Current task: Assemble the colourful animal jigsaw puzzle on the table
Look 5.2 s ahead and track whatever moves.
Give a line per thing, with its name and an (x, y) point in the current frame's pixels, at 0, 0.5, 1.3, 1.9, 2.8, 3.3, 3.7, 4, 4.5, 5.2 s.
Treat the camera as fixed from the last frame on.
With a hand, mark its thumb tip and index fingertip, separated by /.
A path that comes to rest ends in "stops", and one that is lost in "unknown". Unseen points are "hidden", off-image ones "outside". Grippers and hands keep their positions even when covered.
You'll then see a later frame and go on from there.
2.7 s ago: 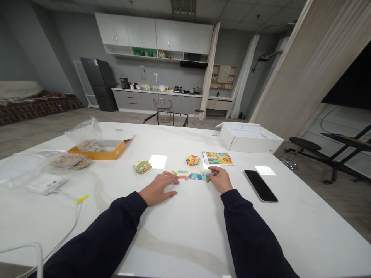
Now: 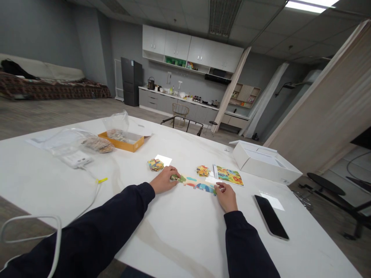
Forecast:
yellow tree trunk puzzle piece: (155, 164) (155, 164) (158, 164) (171, 186) stops
grey and teal animal puzzle piece: hidden hidden hidden (159, 164) (159, 164) (156, 163) (156, 164) (156, 164) (156, 163) (169, 198)
left hand: (177, 182)/(180, 179) (175, 180)/(181, 181) (157, 167)/(155, 160) (172, 192)/(175, 184) (164, 171)/(166, 163) (155, 169)/(156, 160) (156, 169)/(158, 162) (157, 168)/(155, 162) (157, 169)/(155, 161) (167, 206)/(172, 195)

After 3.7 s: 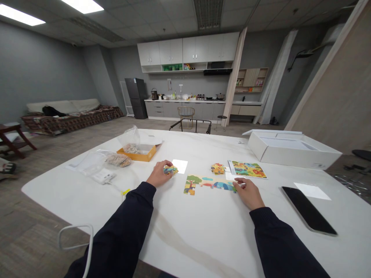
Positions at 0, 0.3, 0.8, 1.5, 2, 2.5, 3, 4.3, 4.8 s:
grey and teal animal puzzle piece: (169, 169) (169, 169) (169, 168) (187, 201) stops
teal and orange corner puzzle piece: hidden hidden hidden (171, 170) (171, 170) (171, 170) (170, 169) (185, 220) (185, 219)
left hand: (171, 174)/(171, 167) (171, 173)/(168, 168) (171, 174)/(169, 167) (187, 209)/(190, 198) (186, 208)/(192, 200) (176, 178)/(176, 168) (172, 173)/(169, 166) (181, 209)/(186, 199) (173, 171)/(168, 167)

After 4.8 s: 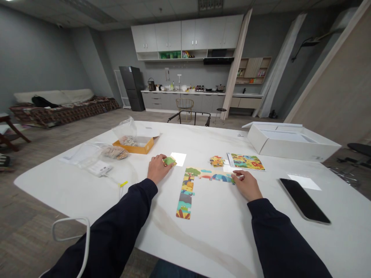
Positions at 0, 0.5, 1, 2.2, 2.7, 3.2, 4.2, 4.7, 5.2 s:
leafy green corner puzzle piece: (169, 161) (197, 193) (208, 218) (208, 218) (212, 216) (209, 216) (218, 179) (249, 180) (241, 181)
brown branch and foliage puzzle piece: hidden (187, 191) (194, 205) (171, 180) stops
left hand: (172, 164)/(166, 160) (193, 201)/(195, 186) (197, 216)/(201, 200) (175, 182)/(175, 174) (217, 239)/(213, 211) (213, 234)/(209, 210) (218, 176)/(213, 175) (209, 185)/(211, 179) (208, 187)/(211, 181)
right hand: (233, 175)/(233, 173) (233, 175)/(234, 173) (233, 175)/(233, 173) (233, 175)/(233, 173) (233, 175)/(233, 173) (233, 175)/(233, 173) (228, 170)/(221, 171) (252, 172)/(252, 173) (243, 176)/(244, 173)

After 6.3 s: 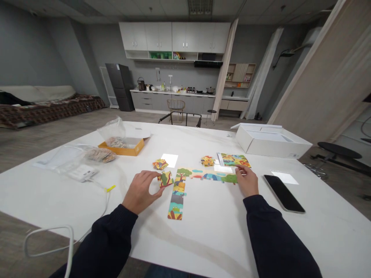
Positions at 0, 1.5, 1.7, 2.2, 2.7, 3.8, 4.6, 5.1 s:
brown branch and foliage puzzle piece: (165, 179) (205, 175) (205, 174) (207, 178) (208, 177) (209, 182) (235, 188) (235, 188)
left hand: (160, 186)/(160, 177) (203, 181)/(201, 172) (202, 181)/(201, 173) (200, 175)/(205, 164) (205, 184)/(201, 171) (206, 191)/(205, 178) (204, 191)/(208, 185) (204, 192)/(208, 187)
right hand: (234, 168)/(234, 166) (211, 176)/(211, 167) (205, 184)/(210, 167) (210, 175)/(214, 176) (212, 174)/(217, 177) (211, 189)/(211, 175) (236, 195)/(236, 184) (236, 193)/(235, 185)

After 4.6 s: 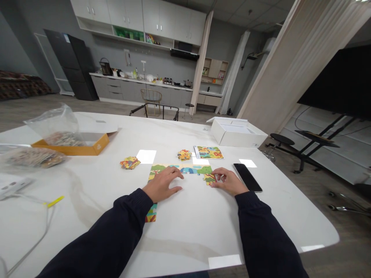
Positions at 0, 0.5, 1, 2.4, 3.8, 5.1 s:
left hand: (180, 187)/(184, 180) (180, 188)/(184, 182) (181, 187)/(184, 182) (181, 188)/(183, 183) (143, 163)/(143, 159) (135, 163)/(131, 154)
right hand: (211, 185)/(211, 175) (210, 184)/(210, 176) (212, 184)/(212, 172) (212, 183)/(210, 176) (219, 172)/(217, 173) (219, 170)/(218, 169)

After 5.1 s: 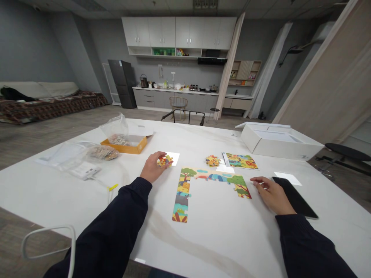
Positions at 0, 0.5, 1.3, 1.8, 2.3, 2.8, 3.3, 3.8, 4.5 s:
yellow puzzle piece with red flower pattern: (165, 161) (242, 184) (251, 207) stops
yellow and orange animal puzzle piece: hidden (167, 163) (167, 163) (167, 163) (167, 163) (165, 163) (164, 164) (207, 176) (259, 225)
left hand: (169, 164)/(166, 156) (229, 203)/(229, 180) (218, 198)/(224, 186) (218, 198)/(224, 187) (219, 200)/(224, 189) (163, 165)/(161, 158) (165, 170)/(163, 162) (208, 182)/(204, 172) (234, 220)/(239, 208)
right hand: (254, 182)/(252, 181) (241, 181)/(241, 176) (248, 204)/(250, 198) (247, 203)/(250, 198) (247, 202)/(246, 198) (256, 189)/(257, 192) (256, 190)/(255, 192) (240, 190)/(235, 184) (255, 218)/(259, 217)

